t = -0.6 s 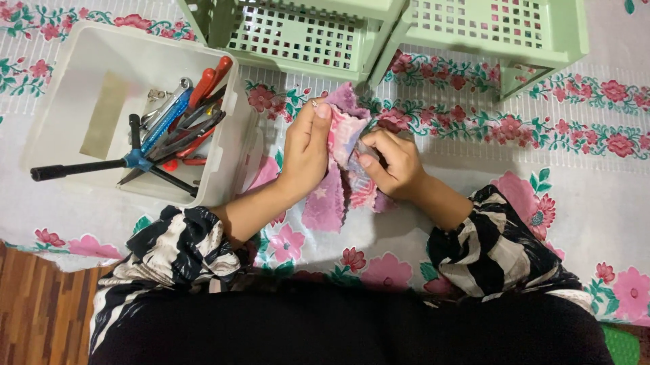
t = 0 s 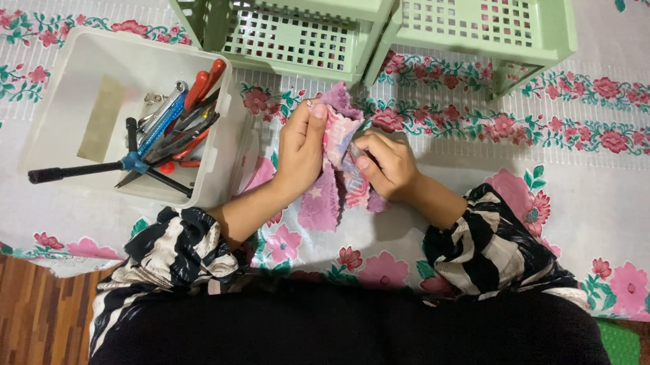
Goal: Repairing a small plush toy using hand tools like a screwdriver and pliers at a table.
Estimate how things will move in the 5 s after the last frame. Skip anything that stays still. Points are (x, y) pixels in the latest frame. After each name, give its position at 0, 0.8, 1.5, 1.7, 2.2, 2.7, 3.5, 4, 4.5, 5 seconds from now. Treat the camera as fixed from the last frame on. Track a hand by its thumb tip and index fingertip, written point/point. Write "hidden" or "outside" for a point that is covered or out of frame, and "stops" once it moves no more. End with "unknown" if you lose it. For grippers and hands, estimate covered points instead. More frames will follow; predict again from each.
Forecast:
pink and purple patterned cloth: (340, 150) (339, 150) (342, 153) (342, 153) (334, 148) (353, 164) (356, 169) (353, 212) (344, 219) (342, 216)
small yellow screwdriver with clear handle: (355, 150) hidden hidden hidden (345, 149) (344, 123) (353, 137) (387, 181) (382, 213) (376, 168)
left hand: (320, 108)/(333, 111) (327, 112)/(331, 122) (358, 144)/(357, 133) (350, 136)/(350, 132) (315, 115)/(330, 135) (355, 148)/(358, 140) (367, 161)/(361, 135) (369, 200)/(371, 172) (357, 201)/(355, 190) (355, 211)/(339, 206)
right hand: (358, 157)/(358, 148) (353, 159)/(356, 145) (356, 158)/(356, 137) (352, 160)/(350, 133) (351, 166)/(354, 149) (360, 168)/(357, 160) (356, 168)/(358, 159) (386, 192)/(378, 144) (378, 232)/(378, 194) (377, 164)/(379, 182)

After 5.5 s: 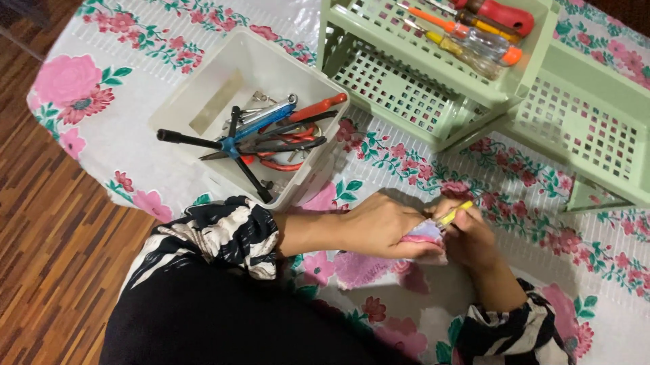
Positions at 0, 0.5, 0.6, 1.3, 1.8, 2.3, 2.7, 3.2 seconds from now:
pink and purple patterned cloth: (411, 250) (414, 257) (409, 257) (395, 254) (405, 252) (424, 231) (408, 230) (397, 225)
small yellow screwdriver with clear handle: (447, 218) (449, 220) (457, 220) (443, 275) (453, 214) (439, 219) (427, 223) (411, 228)
left hand: (430, 256)/(418, 233) (430, 250)/(418, 235) (432, 246)/(416, 236) (430, 219)/(397, 236) (427, 234)/(400, 235) (430, 234)/(430, 202) (438, 230)/(428, 214) (423, 196)/(418, 201)
right hand: (463, 212)/(441, 217) (458, 219)/(443, 232) (446, 223)/(437, 229) (413, 254)/(434, 239) (448, 212)/(440, 230) (411, 233)/(414, 221) (401, 243)/(396, 225) (405, 233)/(409, 230)

